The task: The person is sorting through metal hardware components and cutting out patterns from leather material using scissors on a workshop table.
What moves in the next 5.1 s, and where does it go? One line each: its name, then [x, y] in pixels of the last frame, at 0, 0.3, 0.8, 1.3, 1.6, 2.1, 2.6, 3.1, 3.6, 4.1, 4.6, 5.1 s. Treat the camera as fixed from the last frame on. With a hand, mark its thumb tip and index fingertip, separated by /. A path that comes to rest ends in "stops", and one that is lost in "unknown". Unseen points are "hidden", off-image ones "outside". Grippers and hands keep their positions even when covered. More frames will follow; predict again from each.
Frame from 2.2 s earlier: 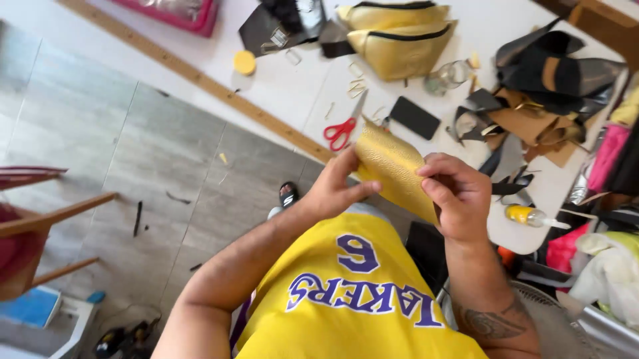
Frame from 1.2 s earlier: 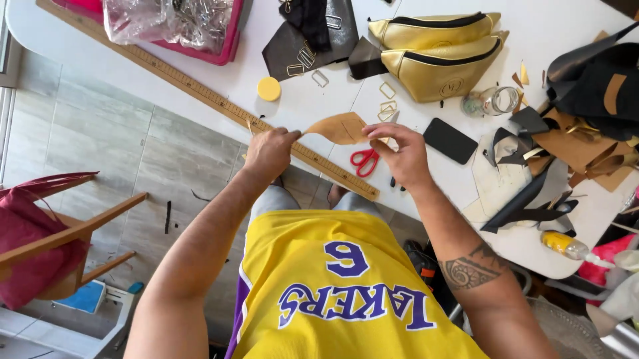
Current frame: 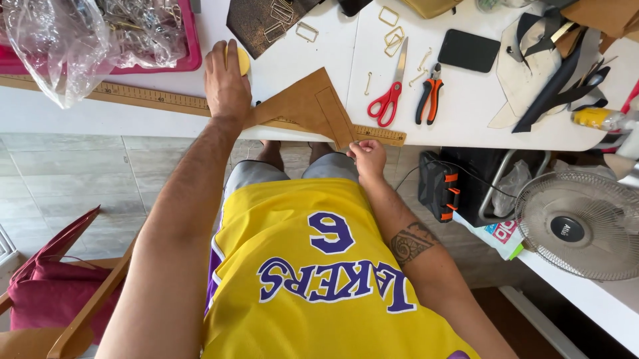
gold leather piece with tan backing: [313, 106] [303, 105] [321, 134] [341, 113] [359, 136] [324, 36] [306, 41] [312, 51] [314, 64] [307, 74] [305, 76] [307, 84]
red-handled scissors: [393, 92] [393, 92] [393, 92] [404, 86] [421, 96] [435, 145] [401, 152] [408, 139] [409, 142] [404, 147] [398, 151] [397, 149]
left hand: [240, 78]/[230, 41] [282, 123]/[271, 105] [304, 144]/[292, 111] [334, 131]/[306, 100] [359, 153]/[327, 73] [369, 123]/outside [381, 100]/outside [377, 100]/outside [373, 104]/[164, 9] [362, 111]/[177, 35] [362, 116]/[175, 31] [364, 120]/[189, 47]
right hand: [351, 143]/[359, 145] [340, 136]/[348, 135] [365, 140]/[365, 131] [384, 103]/[407, 85] [417, 116]/[414, 113] [440, 221]/[405, 153] [391, 198]/[388, 167] [396, 191]/[395, 159] [399, 191]/[397, 161] [398, 191]/[399, 173] [391, 197]/[390, 173] [391, 199]/[388, 173]

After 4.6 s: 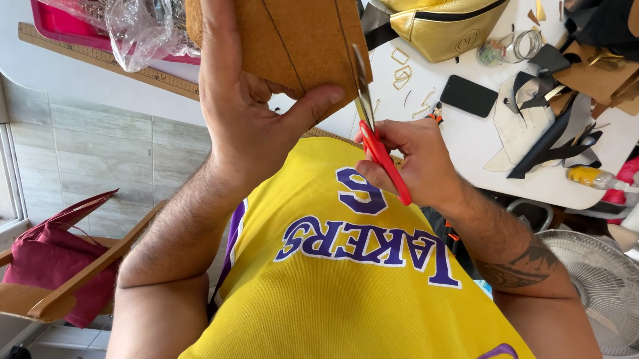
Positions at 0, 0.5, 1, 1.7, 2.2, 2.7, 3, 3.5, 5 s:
gold leather piece with tan backing: [298, 45] [299, 52] [303, 58] [303, 57] [307, 58] [309, 58] [310, 60] [303, 62] [321, 69]
left hand: [339, 89]/outside [341, 94]/[225, 7] [341, 96]/[229, 15] [341, 85]/[233, 6] [343, 84]/[247, 8] [346, 83]/[258, 10] [347, 83]/[263, 17] [343, 86]/[256, 13] [352, 86]/[274, 30]

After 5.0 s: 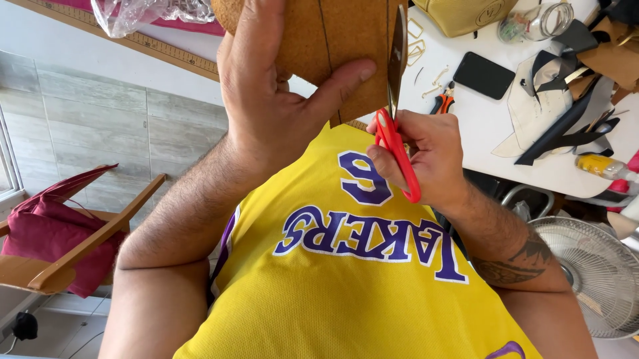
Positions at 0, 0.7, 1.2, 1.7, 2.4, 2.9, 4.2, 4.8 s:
gold leather piece with tan backing: [329, 44] [333, 32] [341, 46] [340, 53] [309, 39] [315, 48] [321, 72] [330, 84]
red-handled scissors: [387, 118] [387, 119] [396, 119] [394, 124] [383, 128] [384, 127] [388, 136] [391, 138]
left hand: [364, 64]/outside [366, 64]/outside [375, 82]/outside [377, 85]/outside [339, 56]/outside [349, 47]/outside [361, 79]/[265, 21] [368, 96]/[282, 39]
right hand: [369, 148]/[370, 133] [366, 147]/[368, 138] [368, 147]/[398, 152] [369, 151]/[391, 155] [363, 155]/[365, 143] [362, 160]/[366, 143] [360, 168]/[382, 167] [363, 162]/[384, 170]

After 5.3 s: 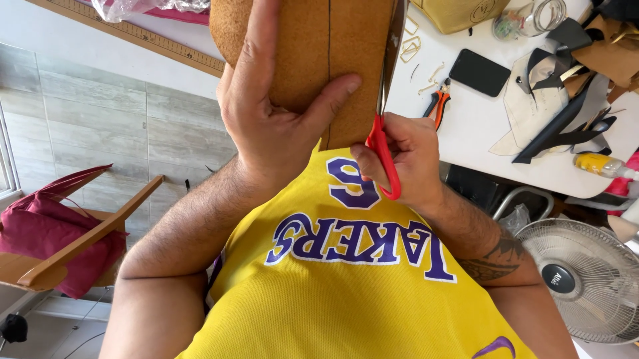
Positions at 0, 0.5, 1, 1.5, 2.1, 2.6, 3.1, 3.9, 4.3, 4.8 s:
gold leather piece with tan backing: [316, 55] [323, 63] [318, 66] [331, 71] [325, 74] [345, 74] [346, 75] [351, 70] [373, 123] [392, 55]
red-handled scissors: [378, 122] [386, 112] [381, 116] [388, 107] [385, 111] [401, 99] [402, 103] [459, 83] [484, 59] [511, 88]
left hand: [355, 74]/[267, 2] [361, 88]/[285, 15] [356, 91]/[282, 19] [362, 100]/[298, 33] [358, 105]/[293, 35] [370, 116]/[315, 50] [370, 116]/[316, 49] [367, 122]/[325, 50] [351, 160]/[412, 46] [287, 87]/[308, 53]
right hand: [352, 146]/[375, 154] [360, 140]/[379, 148] [358, 141]/[371, 152] [363, 140]/[379, 147] [361, 137]/[375, 150] [371, 130]/[379, 136] [375, 125]/[377, 143] [420, 108]/[413, 106] [442, 103]/[436, 69] [448, 96]/[478, 71]

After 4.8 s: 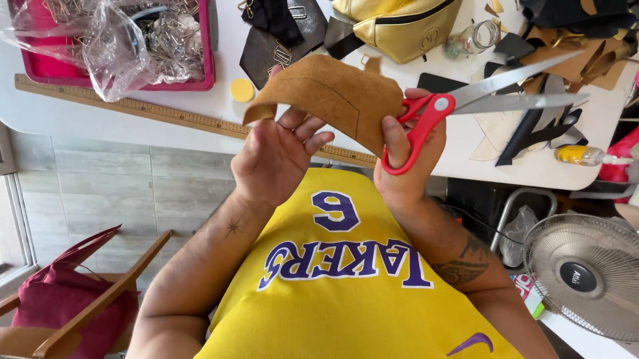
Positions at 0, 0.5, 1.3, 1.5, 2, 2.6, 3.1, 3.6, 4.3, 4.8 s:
gold leather piece with tan backing: [334, 95] [306, 92] [309, 66] [303, 73] [296, 74] [293, 81] [294, 84] [296, 89] [304, 97] [302, 99]
red-handled scissors: [440, 105] [403, 137] [362, 161] [353, 151] [340, 149] stops
left hand: [251, 133]/[266, 104] [288, 89]/[196, 49] [312, 75]/[287, 12] [323, 104]/[300, 27] [308, 109]/[253, 31] [311, 109]/[262, 38] [309, 111]/[270, 47] [310, 114]/[271, 56] [321, 124]/[283, 62] [320, 124]/[281, 64]
right hand: [391, 119]/[412, 95] [350, 139]/[383, 115] [355, 186]/[349, 172] [346, 181]/[342, 162] [335, 178]/[331, 160] [330, 173]/[332, 159] [334, 176]/[336, 165] [333, 176]/[336, 169] [332, 171]/[335, 165] [332, 174]/[337, 171]

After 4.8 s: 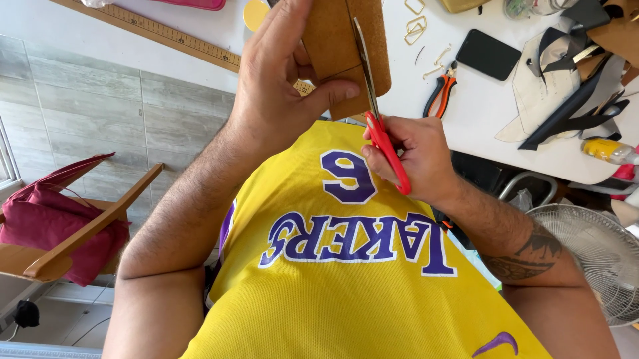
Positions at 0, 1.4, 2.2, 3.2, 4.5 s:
gold leather piece with tan backing: [344, 48] [341, 66] [343, 54] [349, 58] [332, 46]
left hand: [360, 84]/outside [348, 79]/[320, 17] [340, 50]/[314, 11] [344, 59]/[317, 33] [341, 46]/[301, 30]
right hand: [361, 148]/[366, 143] [356, 152]/[379, 153] [352, 156]/[372, 150] [354, 142]/[378, 146] [350, 150]/[362, 141]

